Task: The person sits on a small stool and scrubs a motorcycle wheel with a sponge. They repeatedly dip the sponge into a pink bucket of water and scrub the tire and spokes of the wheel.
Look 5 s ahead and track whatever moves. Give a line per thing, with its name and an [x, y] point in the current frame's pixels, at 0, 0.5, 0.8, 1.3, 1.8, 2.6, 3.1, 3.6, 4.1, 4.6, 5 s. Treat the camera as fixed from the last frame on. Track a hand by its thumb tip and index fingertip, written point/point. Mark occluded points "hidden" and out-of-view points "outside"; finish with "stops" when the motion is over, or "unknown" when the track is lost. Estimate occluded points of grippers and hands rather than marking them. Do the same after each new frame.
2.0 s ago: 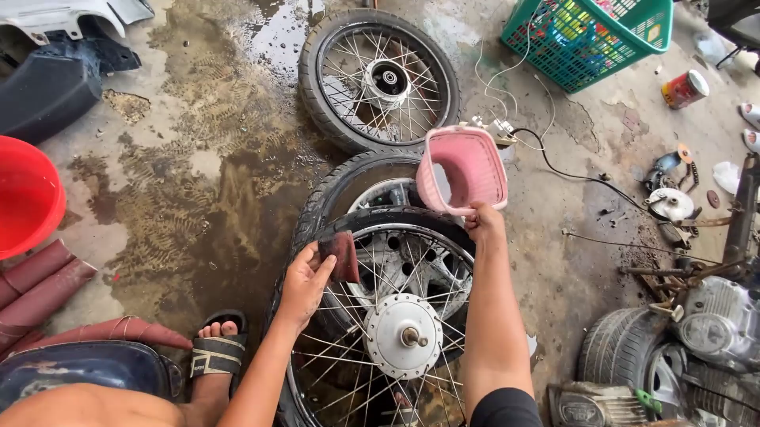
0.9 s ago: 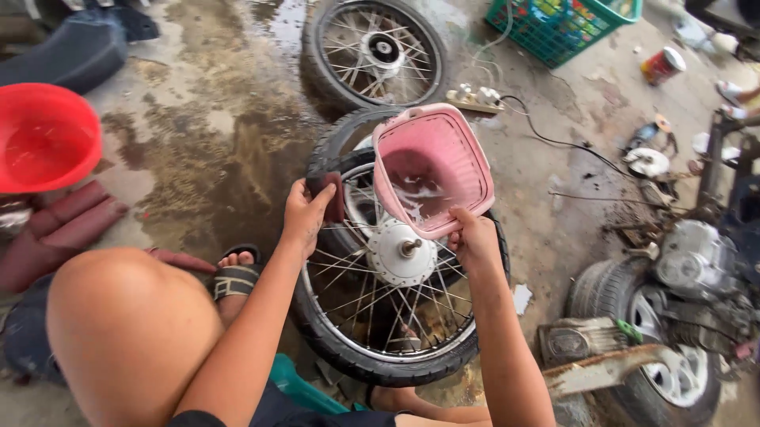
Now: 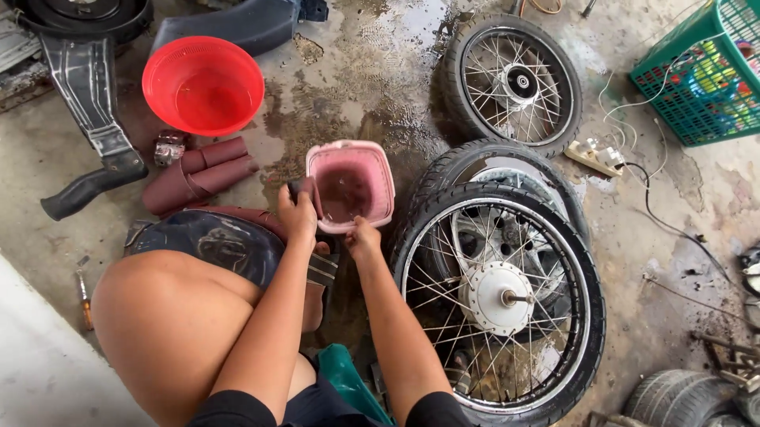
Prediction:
maroon scrubbing pad: [305, 195] [357, 218] [415, 209] [440, 242] [422, 233] [430, 241] [444, 253] [432, 281] [428, 278] [428, 250] [429, 231]
left hand: [303, 191]/[292, 181] [361, 215]/[363, 207] [352, 182]/[355, 190] [352, 207]/[354, 214] [420, 183]/[412, 190] [431, 200]/[434, 203] [406, 254]/[392, 211] [406, 256]/[388, 223] [411, 247]/[399, 217] stops
right hand: [356, 216]/[356, 224] [363, 212]/[358, 215] [418, 215]/[414, 211] [439, 245]/[442, 239] [425, 227]/[426, 228] [435, 235]/[439, 233] [450, 246]/[450, 244] [432, 274]/[433, 269] [428, 275]/[429, 268] [425, 247]/[425, 243] [426, 238]/[421, 234]

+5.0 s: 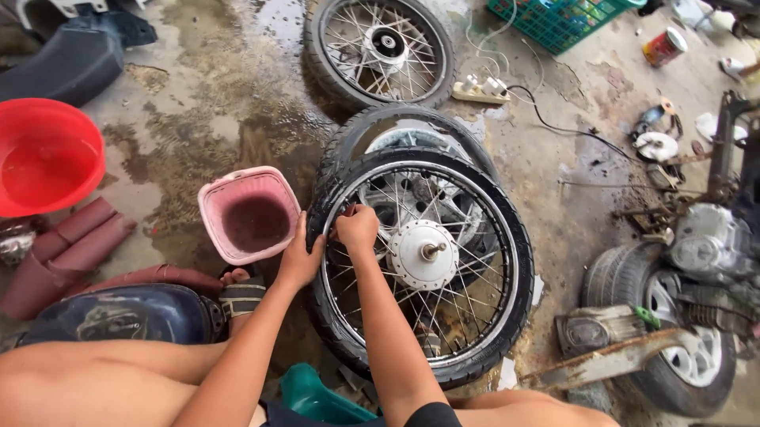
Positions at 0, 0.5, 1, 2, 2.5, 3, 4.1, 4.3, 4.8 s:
maroon scrubbing pad: [344, 217] [345, 213] [336, 234] [336, 249] [339, 247] [346, 260] [340, 244] [336, 259] [335, 253]
right hand: [343, 225]/[338, 223] [341, 222]/[340, 220] [333, 242]/[336, 236] [335, 255]/[334, 249] [336, 258]/[335, 249] [343, 267]/[342, 259] [336, 246]/[335, 234] [332, 263]/[329, 252] [328, 264]/[330, 247]

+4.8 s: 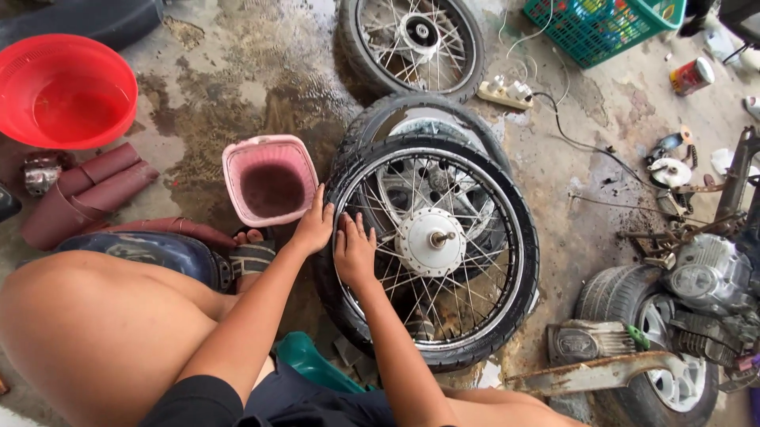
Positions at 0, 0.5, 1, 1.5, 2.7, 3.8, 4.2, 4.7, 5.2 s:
maroon scrubbing pad: [346, 223] [339, 246] [346, 276] [352, 253] [355, 250] [351, 238] [356, 215] [354, 236] [355, 235]
left hand: [331, 205]/[323, 183] [327, 219]/[313, 204] [337, 224]/[313, 224] [334, 218]/[317, 222] [336, 201]/[324, 205] stops
right hand: [338, 233]/[342, 217] [331, 250]/[338, 234] [347, 293]/[341, 275] [352, 256]/[346, 247] [350, 248]/[346, 238] [347, 241]/[345, 232] [354, 213]/[355, 203] [348, 236]/[344, 226] [351, 232]/[349, 223]

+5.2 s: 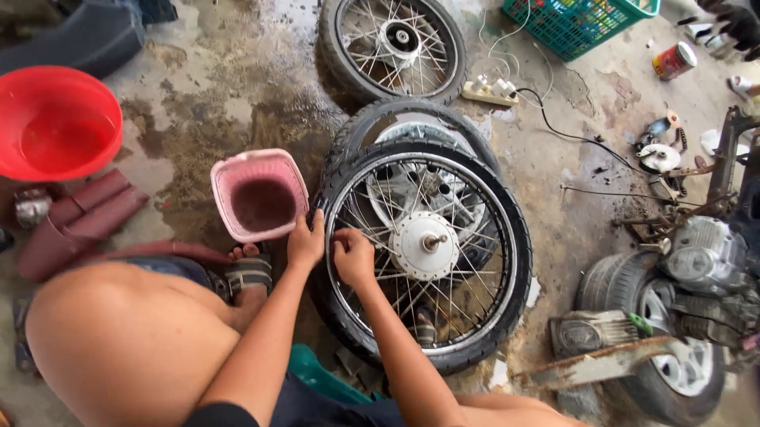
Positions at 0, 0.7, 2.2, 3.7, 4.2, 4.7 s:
maroon scrubbing pad: [342, 244] [339, 233] [336, 241] [347, 283] [352, 282] [345, 277]
right hand: [338, 242]/[335, 233] [336, 238]/[335, 227] [340, 242]/[328, 239] [344, 278]/[336, 277] [348, 295]/[346, 275] [343, 285]/[340, 271]

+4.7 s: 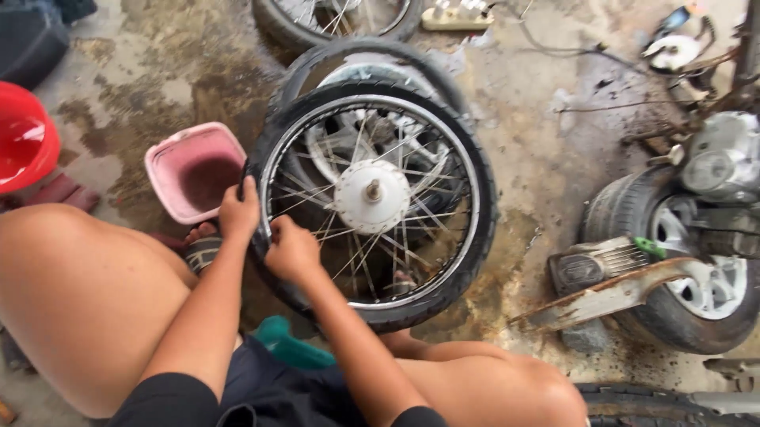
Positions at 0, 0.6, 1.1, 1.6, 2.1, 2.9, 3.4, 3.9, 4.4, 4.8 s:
right hand: [272, 245]/[270, 231] [272, 244]/[276, 242] [280, 246]/[273, 237] [283, 243]/[277, 237] [283, 235]/[276, 233] [279, 240]/[271, 229] [284, 246]/[282, 245] [274, 243]/[278, 243] [289, 249]/[290, 238] [291, 258]/[287, 238]

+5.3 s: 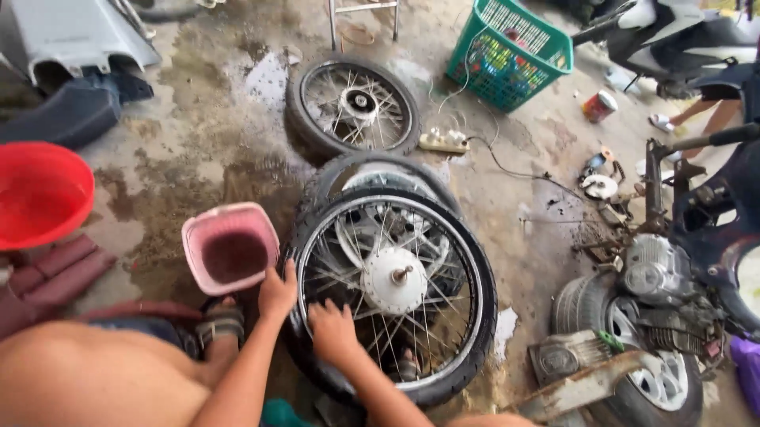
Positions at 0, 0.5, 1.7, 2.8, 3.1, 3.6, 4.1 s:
maroon scrubbing pad: hidden hidden [337, 301] [318, 308] [316, 317] [331, 296] [345, 284]
left hand: [291, 260]/[275, 266] [293, 265]/[276, 269] [293, 260]/[278, 263] [304, 268]/[278, 268] [303, 267]/[278, 268] [303, 259]/[283, 265] [306, 271]/[279, 261]
right hand: [319, 332]/[310, 309] [324, 338]/[313, 317] [350, 305]/[336, 287] [325, 318]/[312, 297] [315, 330]/[308, 307] [340, 292]/[334, 283] [353, 278]/[347, 271]

